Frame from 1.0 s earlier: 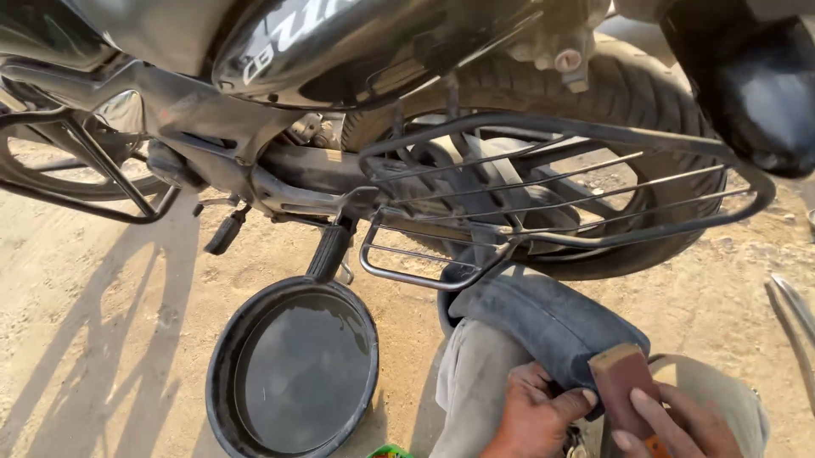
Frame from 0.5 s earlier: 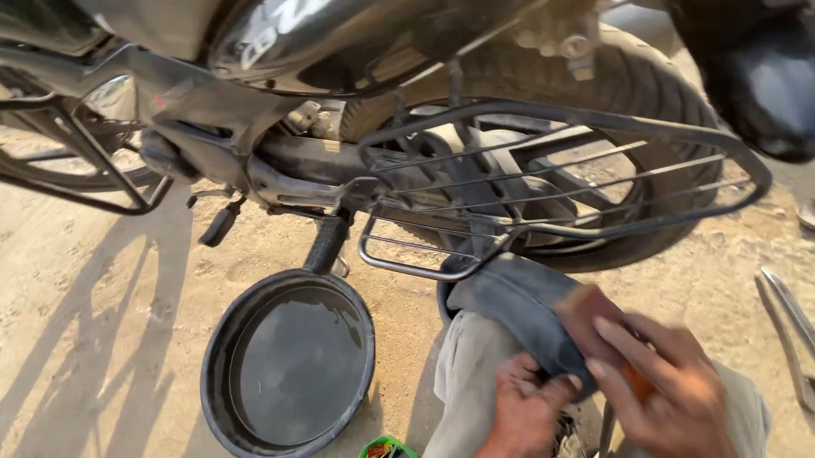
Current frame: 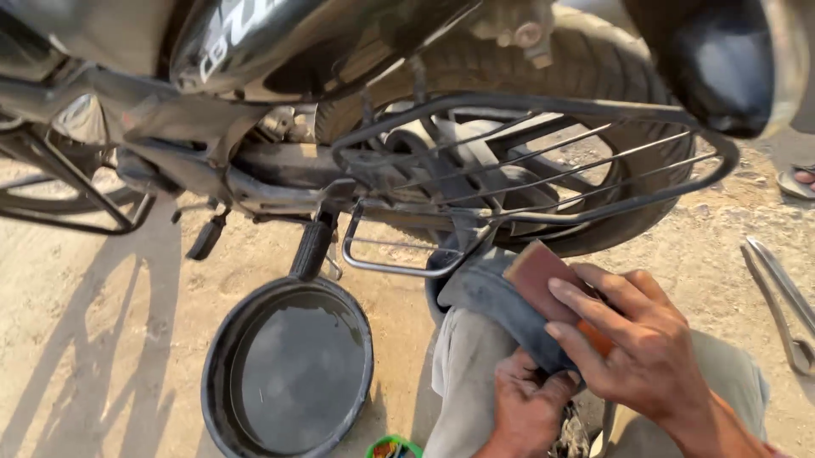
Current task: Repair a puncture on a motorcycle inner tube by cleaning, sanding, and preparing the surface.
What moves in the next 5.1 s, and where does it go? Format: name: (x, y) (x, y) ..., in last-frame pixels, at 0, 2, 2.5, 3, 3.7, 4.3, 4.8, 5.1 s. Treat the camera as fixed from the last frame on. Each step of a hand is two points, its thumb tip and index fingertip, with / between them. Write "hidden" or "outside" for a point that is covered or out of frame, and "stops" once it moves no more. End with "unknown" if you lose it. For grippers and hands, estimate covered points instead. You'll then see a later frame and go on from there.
black rubber inner tube: (503, 299) (509, 302) (495, 299) (496, 300) (519, 312) (538, 278) (546, 277) (548, 272)
wooden sandpaper block: (560, 299) hidden hidden (602, 281) (623, 273) (645, 321) (610, 338) (616, 335)
left hand: (570, 376)/(576, 360) (487, 315)/(491, 293) (497, 311)/(479, 284) (472, 293)/(469, 285) (525, 372)/(503, 316) (567, 352)/(564, 309) (578, 348)/(583, 326) (571, 344)/(580, 311)

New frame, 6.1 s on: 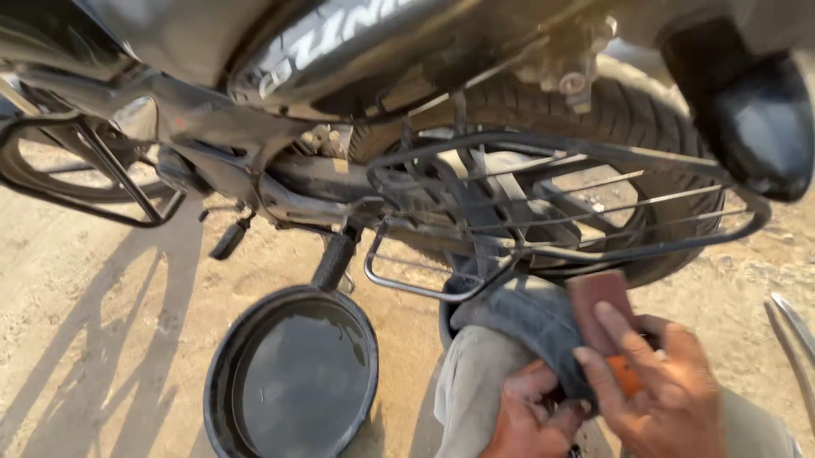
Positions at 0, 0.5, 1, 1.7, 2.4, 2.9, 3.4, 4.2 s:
black rubber inner tube: (535, 321) (552, 334) (537, 330) (540, 355) (522, 368) (542, 376) (545, 372) (542, 379)
wooden sandpaper block: (609, 331) (665, 361) (606, 390) (645, 371) (619, 368) (623, 362) (637, 383) (616, 388)
left hand: (576, 409)/(587, 390) (569, 408)/(578, 362) (575, 417)/(583, 379) (468, 358)/(465, 346) (439, 361)/(432, 352) (505, 404)/(507, 331) (493, 396)/(499, 338) (513, 370)/(506, 358)
right hand: (583, 370)/(602, 320) (637, 376)/(665, 334) (591, 425)/(598, 380) (649, 374)/(652, 332) (603, 375)/(625, 313) (605, 379)/(625, 302) (609, 403)/(645, 339) (587, 404)/(606, 354)

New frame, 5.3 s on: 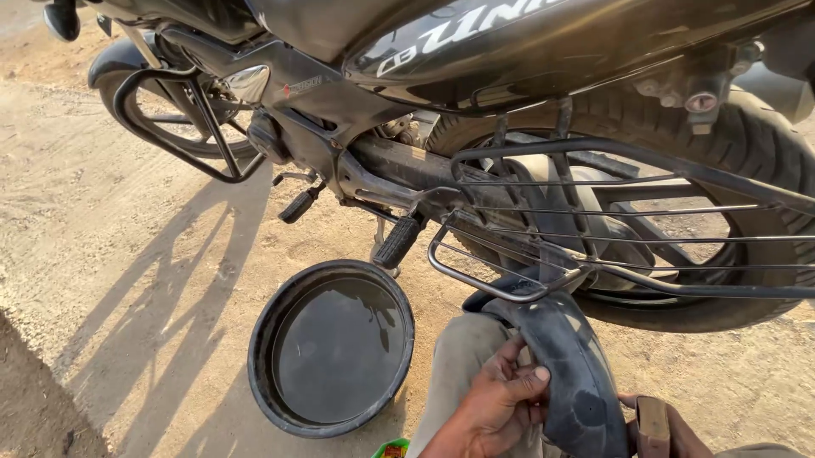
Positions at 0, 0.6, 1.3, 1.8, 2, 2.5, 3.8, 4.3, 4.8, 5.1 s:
black rubber inner tube: (570, 369) (559, 373) (631, 402) (659, 410) (657, 406) (683, 418) (677, 416) (700, 411) (680, 414) (696, 419)
wooden sandpaper block: (653, 430) (652, 411) (759, 454) outside outside outside (805, 451) outside outside outside
left hand: (545, 368)/(545, 331) (549, 402)/(551, 381) (635, 453)/(651, 411) outside/(660, 453) outside/(658, 453) outside outside outside outside outside
right hand: (631, 436)/(633, 393) (614, 423)/(639, 377) (707, 443)/(740, 414) outside outside outside outside outside outside outside

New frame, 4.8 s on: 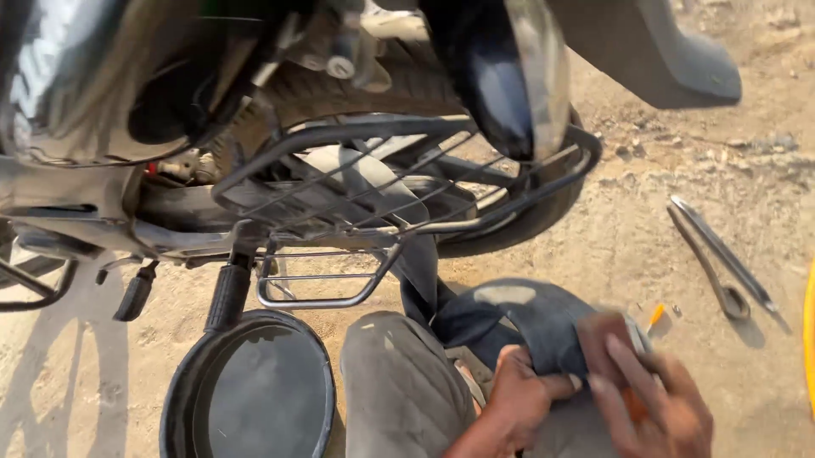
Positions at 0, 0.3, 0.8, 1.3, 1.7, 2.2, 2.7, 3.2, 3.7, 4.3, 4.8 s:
wooden sandpaper block: (611, 363) (619, 386) (608, 337) (651, 325) (645, 331) (658, 357) (606, 350) (606, 309) (648, 315) (601, 346) (597, 288)
left hand: (582, 388)/(580, 369) (575, 374)/(565, 351) (592, 388)/(598, 371) (585, 365)/(588, 343) (580, 366)/(580, 342) (562, 360)/(563, 339) (574, 383)/(576, 364) (579, 382)/(588, 364) (577, 374)/(581, 354) (578, 387)/(584, 360) (578, 383)/(585, 373)
right hand: (605, 404)/(598, 391) (601, 360)/(605, 358) (604, 368)/(628, 328) (619, 345)/(653, 313) (617, 359)/(645, 327) (643, 373)/(668, 342) (580, 371)/(602, 335) (589, 334)/(622, 292) (615, 331)/(638, 308) (580, 365)/(600, 325) (591, 330)/(608, 285)

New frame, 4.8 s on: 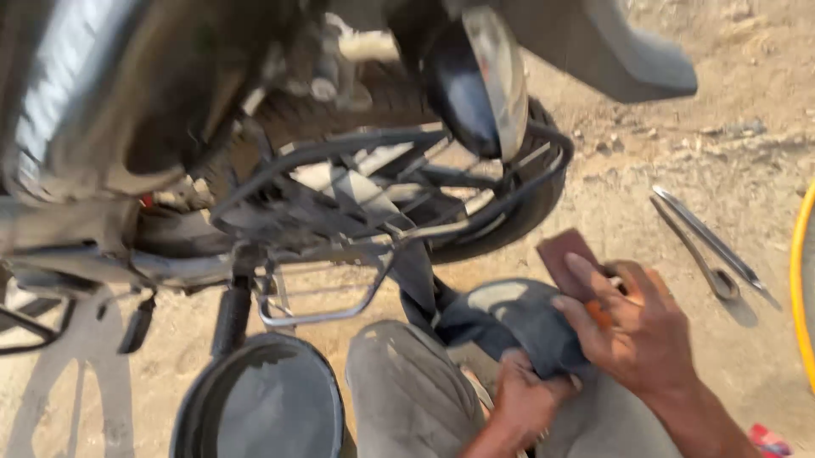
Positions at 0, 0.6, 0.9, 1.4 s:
black rubber inner tube: (520, 321) (479, 314) (463, 347) (443, 370)
wooden sandpaper block: (576, 277) (708, 298) (706, 428) hidden
left hand: (570, 371)/(575, 360) (498, 358)/(490, 326) (457, 382)/(461, 339) (431, 364)/(451, 372)
right hand: (575, 317)/(586, 273) (693, 290)/(714, 282) (695, 393)/(720, 387) (489, 323)/(468, 283)

